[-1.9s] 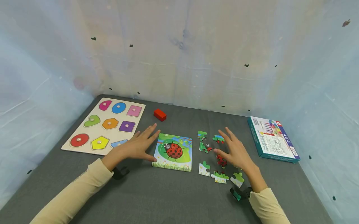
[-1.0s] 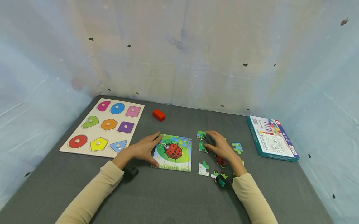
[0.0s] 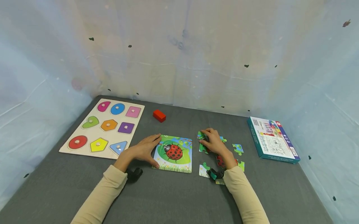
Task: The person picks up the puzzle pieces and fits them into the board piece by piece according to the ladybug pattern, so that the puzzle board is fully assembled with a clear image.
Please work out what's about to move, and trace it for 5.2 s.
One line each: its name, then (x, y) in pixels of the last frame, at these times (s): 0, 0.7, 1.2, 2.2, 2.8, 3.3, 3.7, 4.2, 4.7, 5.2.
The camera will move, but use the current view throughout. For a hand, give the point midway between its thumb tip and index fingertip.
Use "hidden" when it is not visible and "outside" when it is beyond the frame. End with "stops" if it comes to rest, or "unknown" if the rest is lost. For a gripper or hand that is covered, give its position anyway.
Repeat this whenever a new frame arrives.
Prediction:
green corner puzzle piece: (201, 136) (180, 135) (165, 141) (165, 140) stops
right hand: (198, 137) (176, 137) (162, 144) (160, 143) (162, 144) (162, 144) (165, 142) (195, 137) (214, 139) (216, 140)

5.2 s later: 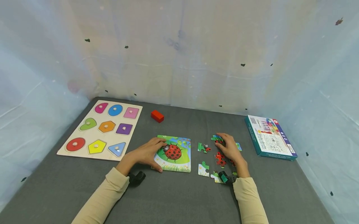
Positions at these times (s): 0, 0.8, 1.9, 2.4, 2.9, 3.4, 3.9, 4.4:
blue and green edge puzzle piece: (217, 139) (216, 139) (175, 140) stops
right hand: (214, 139) (212, 139) (170, 141) (168, 144) stops

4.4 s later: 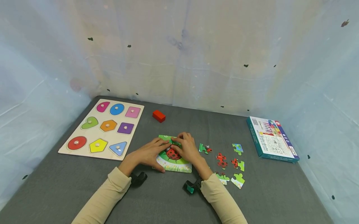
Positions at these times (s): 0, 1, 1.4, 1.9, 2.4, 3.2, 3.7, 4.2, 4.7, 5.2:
blue leafy corner puzzle piece: (238, 148) (238, 148) (238, 148) (238, 148) (238, 148) (238, 148) (237, 148) (237, 147) (233, 144) (227, 139)
left hand: (166, 158) (171, 155) (173, 156) (172, 158) unknown
right hand: (168, 143) (173, 149) (173, 149) (184, 142) (213, 137) (238, 140) (237, 146) (234, 146) (231, 144) (224, 139)

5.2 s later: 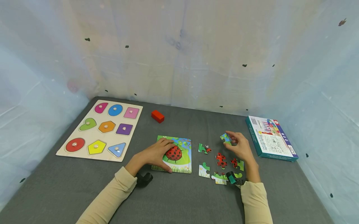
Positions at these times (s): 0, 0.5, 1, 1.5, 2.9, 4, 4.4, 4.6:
blue leafy corner puzzle piece: (226, 139) (218, 136) (211, 136) (195, 140) (186, 143) stops
right hand: (223, 139) (215, 136) (208, 136) (192, 139) (179, 143) (179, 145) stops

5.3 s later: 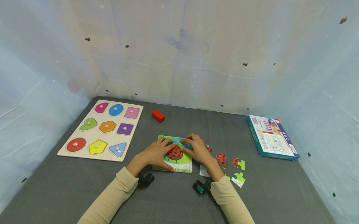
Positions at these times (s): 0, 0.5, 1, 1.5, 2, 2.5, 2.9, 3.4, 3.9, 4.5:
ladybug head puzzle piece: (209, 148) (209, 148) (209, 148) (209, 148) (209, 148) (204, 148) (202, 147) (179, 146) (165, 150) (164, 150)
left hand: (173, 158) (169, 155) (164, 154) (161, 157) (160, 157) (158, 158) (158, 157) (160, 153) (160, 151) (159, 149)
right hand: (178, 147) (178, 147) (180, 148) (180, 148) (200, 146) (202, 150) (199, 149) (175, 148) (162, 152) (162, 154)

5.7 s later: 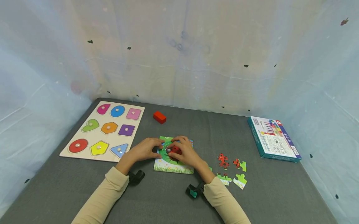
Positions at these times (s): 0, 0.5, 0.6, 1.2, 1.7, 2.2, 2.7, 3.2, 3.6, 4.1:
left hand: (160, 155) (160, 155) (160, 155) (159, 156) (162, 164) stops
right hand: (166, 153) (167, 153) (167, 153) (167, 152) (167, 152) (173, 149) (204, 149) (221, 158) (222, 162) (221, 162)

